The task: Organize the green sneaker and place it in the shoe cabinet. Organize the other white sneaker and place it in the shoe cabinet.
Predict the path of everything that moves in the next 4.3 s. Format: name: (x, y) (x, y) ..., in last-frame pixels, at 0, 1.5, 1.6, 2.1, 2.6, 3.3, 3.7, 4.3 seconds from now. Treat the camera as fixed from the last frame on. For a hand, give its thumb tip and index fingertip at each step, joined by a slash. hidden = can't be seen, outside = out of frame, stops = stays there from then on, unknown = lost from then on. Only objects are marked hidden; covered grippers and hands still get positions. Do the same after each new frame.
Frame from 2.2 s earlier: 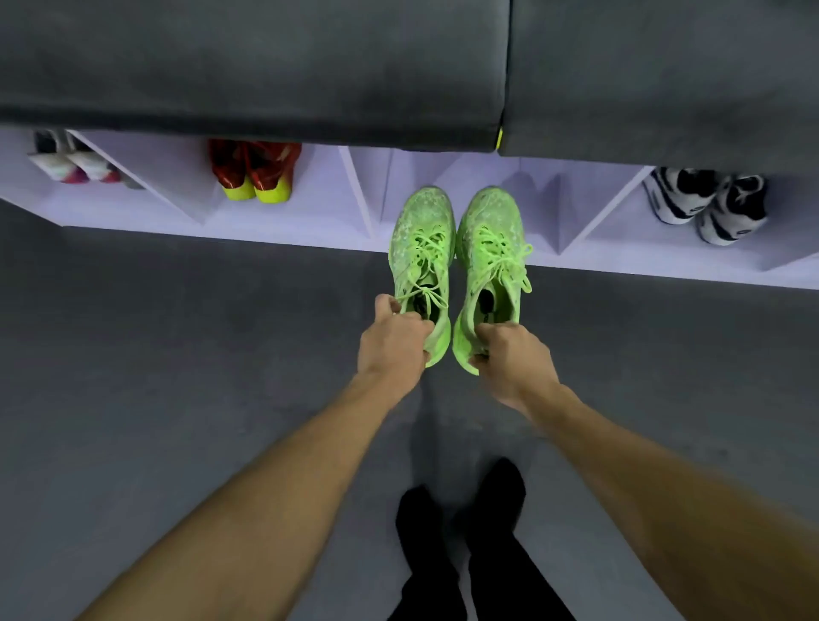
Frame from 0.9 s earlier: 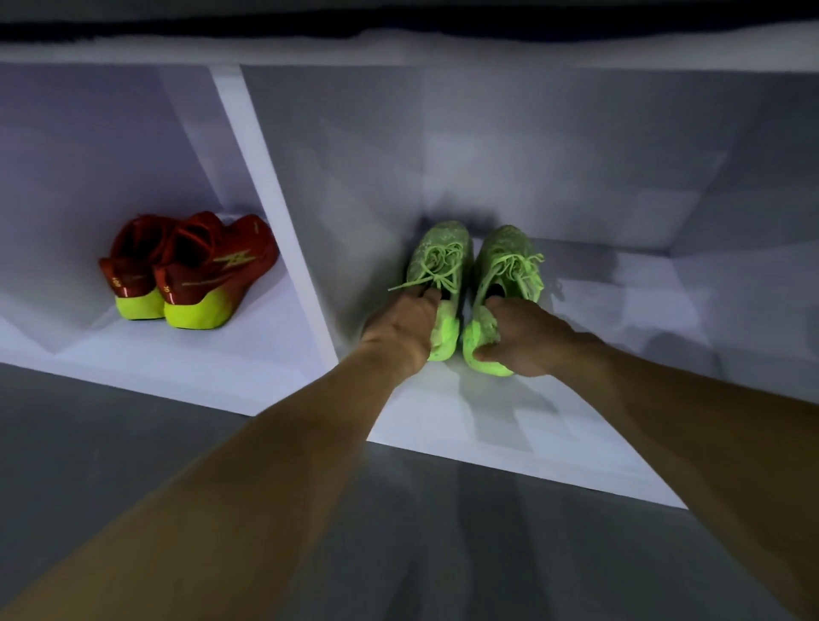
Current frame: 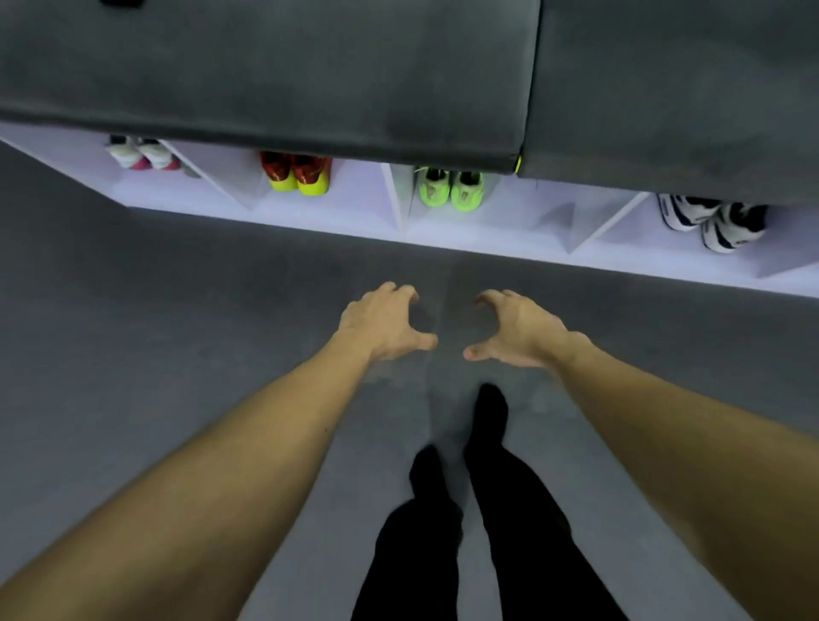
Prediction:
left hand: (437, 341)/(415, 298) outside outside outside outside outside outside outside
right hand: (465, 355)/(476, 300) outside/(195, 541) outside/(158, 545) outside outside outside outside outside

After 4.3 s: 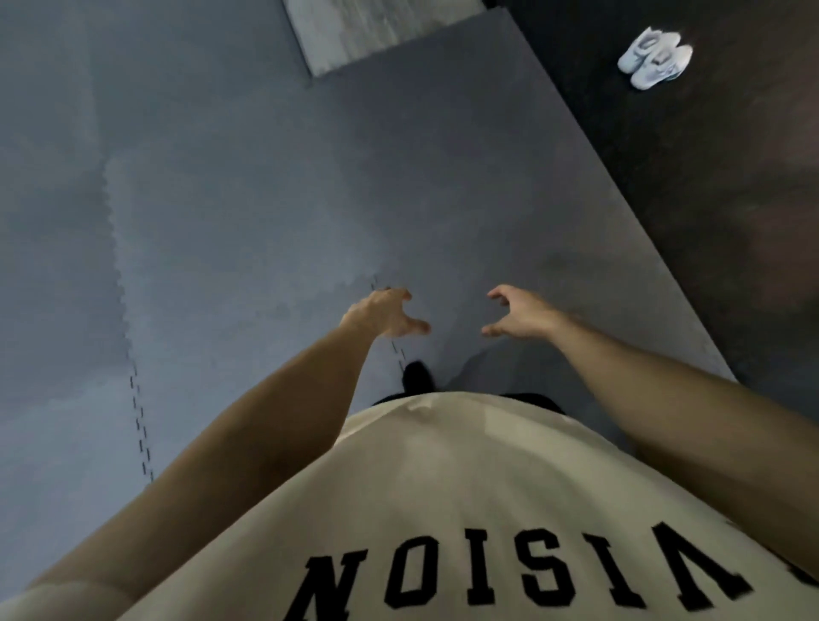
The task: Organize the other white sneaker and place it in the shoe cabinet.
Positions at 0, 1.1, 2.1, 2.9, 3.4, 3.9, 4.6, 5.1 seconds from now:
white sneaker with blue trim: (644, 49) (644, 49) (644, 49) (644, 49) (650, 41) outside outside outside
white sneaker with blue trim: (663, 67) (663, 67) (663, 67) (663, 67) (665, 60) outside outside outside
left hand: (429, 319)/(405, 287) outside outside (642, 35)/(649, 29) (630, 52)/(635, 49) outside outside outside
right hand: (476, 325)/(487, 290) outside outside (657, 35)/(667, 38) (646, 61)/(647, 59) outside outside outside

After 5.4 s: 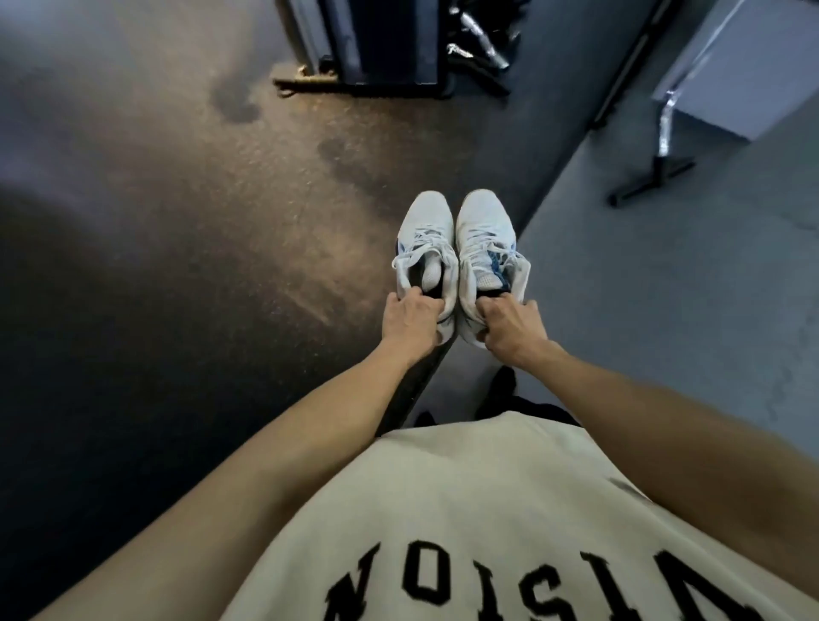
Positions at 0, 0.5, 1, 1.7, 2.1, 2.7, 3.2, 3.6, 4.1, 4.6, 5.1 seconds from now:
white sneaker with blue trim: (426, 260) (813, 312) outside outside outside outside outside outside outside outside outside
white sneaker with blue trim: (489, 260) (818, 345) outside outside outside outside outside outside outside outside outside
left hand: (446, 328)/(442, 318) (684, 365)/(687, 352) outside outside outside outside outside outside outside outside outside
right hand: (493, 327)/(488, 319) (739, 403)/(752, 398) outside outside outside outside outside outside outside outside outside

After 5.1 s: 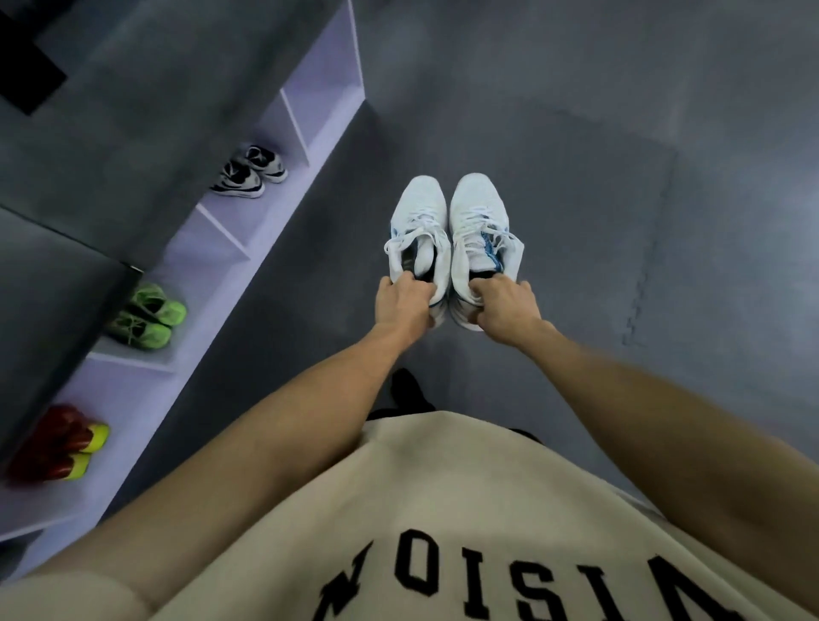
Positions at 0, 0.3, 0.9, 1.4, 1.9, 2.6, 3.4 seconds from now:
white sneaker with blue trim: (418, 245) (337, 194) (218, 214) (186, 260) (219, 292) (188, 275) (177, 271)
white sneaker with blue trim: (482, 245) (395, 179) (250, 171) (210, 224) (236, 266) (200, 255) (192, 253)
left hand: (429, 313)/(427, 303) (375, 258)/(367, 250) (293, 255)/(279, 259) (252, 283)/(244, 286) (259, 305)/(251, 304) (212, 284)/(200, 279) (220, 296)/(190, 281)
right hand: (481, 311)/(478, 305) (414, 242)/(410, 240) (306, 216)/(301, 213) (266, 250)/(257, 249) (268, 283)/(264, 283) (219, 269)/(210, 265) (222, 277)/(200, 264)

